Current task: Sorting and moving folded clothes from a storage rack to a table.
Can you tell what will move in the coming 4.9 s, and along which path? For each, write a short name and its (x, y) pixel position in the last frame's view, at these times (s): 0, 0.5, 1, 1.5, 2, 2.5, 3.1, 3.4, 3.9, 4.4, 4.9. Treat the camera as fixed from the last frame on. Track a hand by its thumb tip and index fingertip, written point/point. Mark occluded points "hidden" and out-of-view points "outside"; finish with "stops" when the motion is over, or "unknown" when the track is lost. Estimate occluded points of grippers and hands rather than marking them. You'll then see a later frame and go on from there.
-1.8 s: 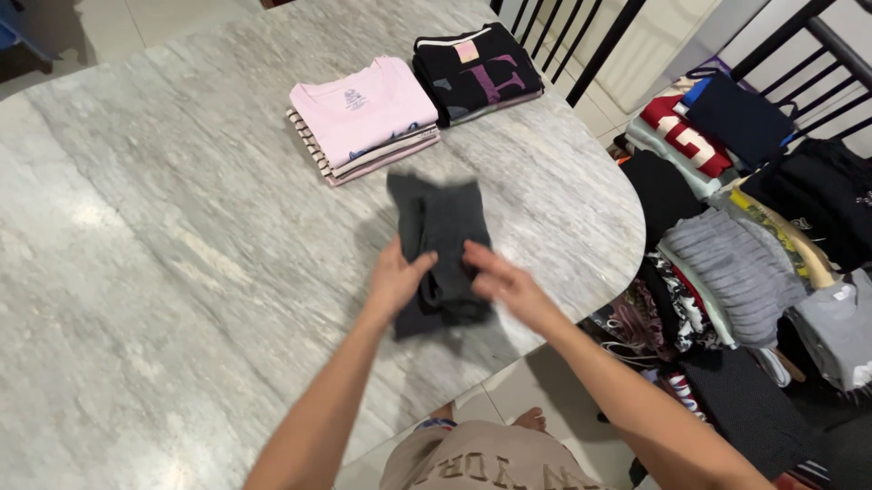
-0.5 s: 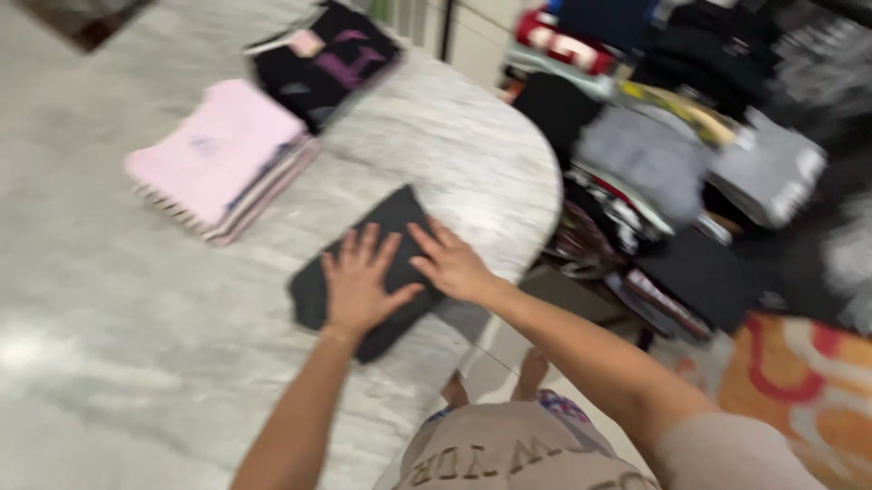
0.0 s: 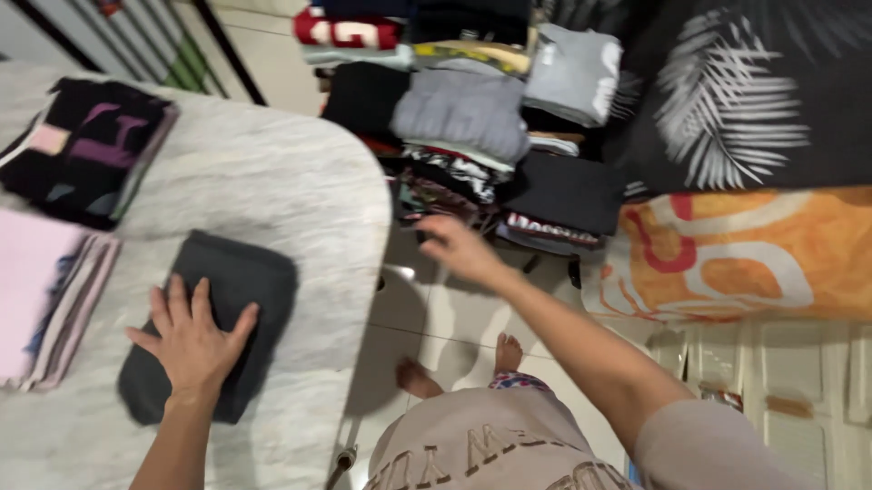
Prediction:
dark gray folded garment: (211, 324) (182, 336) stops
black polka-dot folded garment: (565, 191) (565, 191) (569, 190) (575, 178) (610, 204) (557, 273) (228, 361) (50, 402) (163, 372) (111, 358) (25, 342)
left hand: (256, 307)/(210, 275) (509, 242)/(508, 225) (511, 262)/(506, 256) (515, 268)/(509, 261) (528, 213)/(536, 218) (509, 251)/(524, 245) (224, 385)/(223, 369) (116, 455)/(107, 438) (130, 480)/(176, 424) (83, 377)/(104, 345) outside/(34, 314)
right hand: (424, 246)/(420, 223) (583, 239)/(575, 239) (577, 209)/(554, 232) (576, 185)/(572, 186) (642, 204)/(616, 204) (573, 232)/(550, 231) (309, 293)/(301, 290) (154, 308)/(127, 267) (267, 254)/(282, 260) (314, 358)/(312, 348) (196, 315)/(206, 309)

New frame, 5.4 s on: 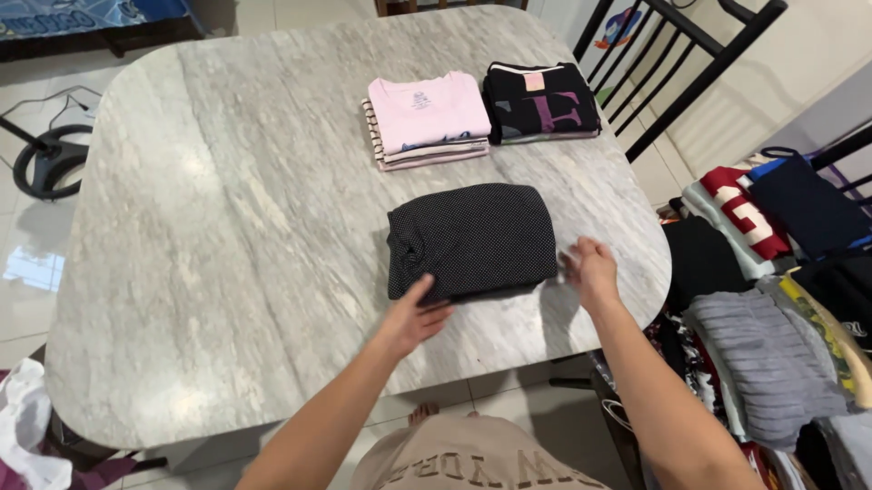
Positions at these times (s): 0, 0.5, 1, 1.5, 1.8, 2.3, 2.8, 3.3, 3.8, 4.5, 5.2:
black polka-dot folded garment: (471, 241) (457, 231) (275, 193) (257, 126) (251, 122) (152, 123) (95, 120) (103, 140) stops
left hand: (431, 277)/(440, 284) (420, 254)/(410, 254) (315, 253)/(289, 191) (289, 168)/(288, 133) (301, 158)/(319, 132) (197, 164)/(161, 132) (148, 168)/(114, 138) (263, 135)/(264, 127) (506, 257)/(504, 256) (634, 436)/(628, 431) (644, 455)/(647, 455)
right hand: (579, 243)/(573, 243) (495, 239)/(525, 219) (336, 212)/(361, 184) (392, 209)/(406, 200) (383, 208)/(393, 198) (210, 148)/(233, 119) (170, 147)/(189, 114) (309, 163)/(324, 157) (533, 274)/(539, 264) outside outside

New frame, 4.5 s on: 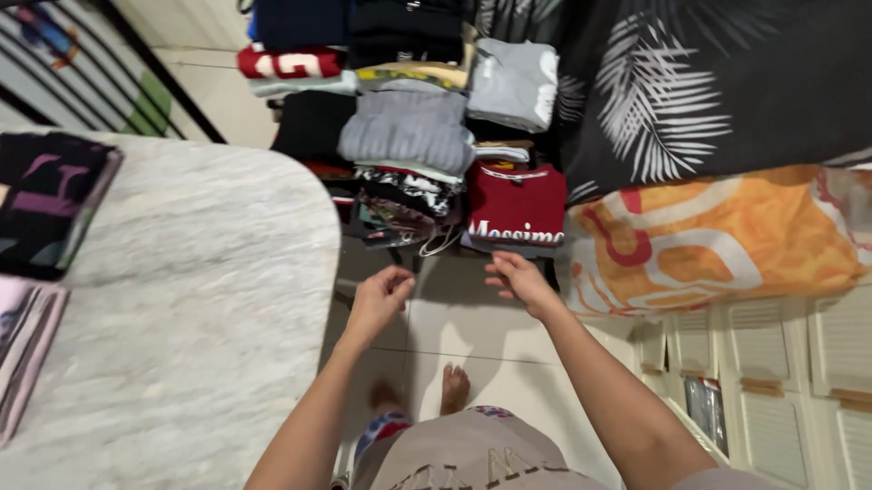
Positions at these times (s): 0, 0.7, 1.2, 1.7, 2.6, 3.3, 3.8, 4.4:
red Mossimo T-shirt: (516, 204) (516, 204) (523, 196) (508, 166) (419, 225) (403, 210) (346, 322) outside
coral pink T-shirt: hidden hidden hidden (569, 139) (522, 199) (526, 111) (316, 241) (140, 414)
left hand: (411, 281)/(411, 281) (452, 261)/(455, 257) (473, 243)/(474, 243) (500, 199)/(511, 205) (392, 199)/(414, 202) (353, 239)/(384, 229) (265, 339)/(303, 305) (8, 470)/(76, 398)
right hand: (497, 259)/(491, 255) (548, 238)/(540, 243) (544, 195)/(536, 204) (553, 164)/(548, 164) (531, 217)/(525, 230) (552, 120)/(546, 119) (349, 227)/(336, 238) (162, 336)/(180, 333)

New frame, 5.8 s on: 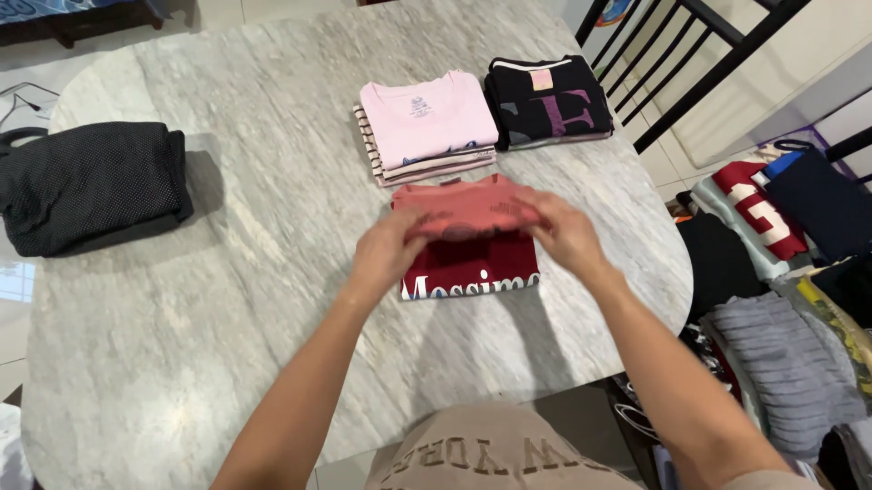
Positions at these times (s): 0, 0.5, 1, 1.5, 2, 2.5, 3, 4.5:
red Mossimo T-shirt: (470, 265) (470, 265) (523, 297) (676, 196) (579, 165) (275, 168) (234, 137) (279, 174)
coral pink T-shirt: (463, 211) (470, 244) (503, 251) (611, 176) (539, 148) (270, 137) (221, 99) (267, 126)
left hand: (424, 238)/(423, 212) (410, 259)/(395, 263) (448, 251)/(448, 254) (537, 185)/(534, 178) (453, 174)/(458, 176) (229, 174)/(255, 178) (242, 167)/(201, 135) (463, 278)/(471, 270)
right hand: (523, 228)/(515, 193) (529, 247)/(542, 238) (540, 253)/(535, 258) (643, 188)/(628, 192) (577, 147)/(563, 156) (369, 136)/(362, 140) (342, 129)/(350, 112) (507, 301)/(510, 279)

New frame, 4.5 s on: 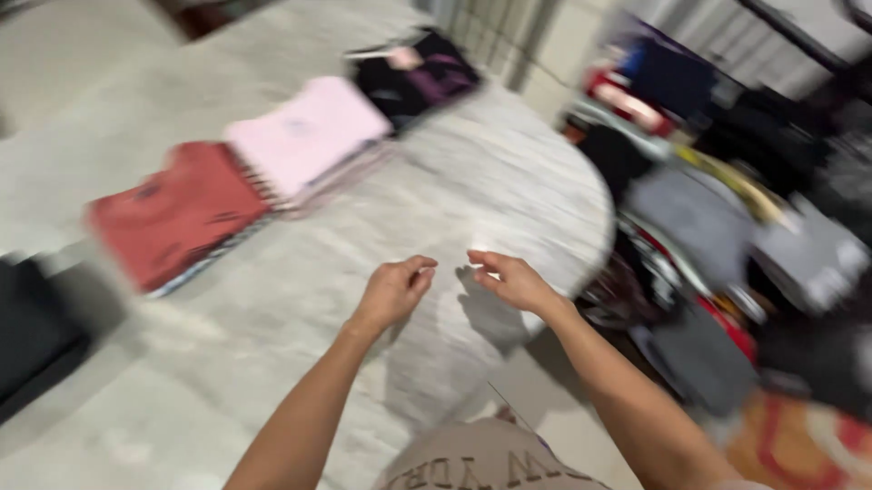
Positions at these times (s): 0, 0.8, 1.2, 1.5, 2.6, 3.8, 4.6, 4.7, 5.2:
blue-gray folded garment: (702, 357) (702, 357) (702, 357) (702, 357) (720, 347) (645, 341) (649, 339) (654, 341) (672, 336)
red and gold patterned garment: (732, 331) (732, 331) (732, 331) (732, 331) (732, 331) (732, 331) (710, 333) (715, 334) (762, 319)
left hand: (430, 273)/(434, 262) (707, 359)/(705, 352) (731, 303)/(728, 301) (726, 285)/(725, 287) (721, 337)/(717, 338) (642, 335)/(635, 336) (643, 334)/(640, 338) (647, 335)/(646, 339) (667, 332)/(662, 335)
right hand: (477, 276)/(471, 255) (737, 380)/(736, 362) (769, 374)/(770, 365) (758, 378)/(753, 376) (750, 365)/(725, 365) (720, 383)/(703, 383) (693, 351)/(686, 353) (698, 351)/(692, 353) (764, 328)/(759, 327)

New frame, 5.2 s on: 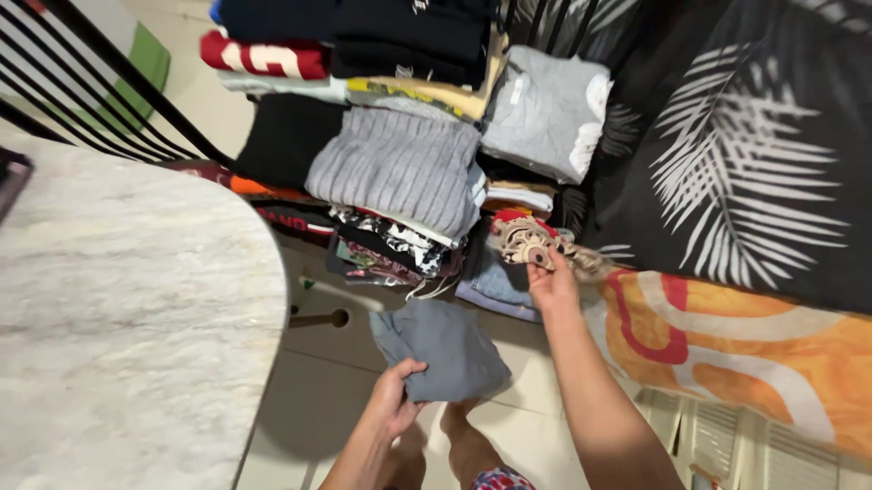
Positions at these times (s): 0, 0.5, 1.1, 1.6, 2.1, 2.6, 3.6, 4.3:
blue-gray folded garment: (441, 350) (314, 347) outside outside outside outside outside outside
red and gold patterned garment: (542, 245) (392, 284) outside outside outside outside outside outside
left hand: (420, 363)/(431, 355) (280, 387)/(294, 367) outside outside outside outside outside outside
right hand: (554, 247)/(552, 246) (473, 222)/(465, 212) outside (141, 472)/(178, 450) outside/(38, 469) (67, 452)/(92, 420) outside outside

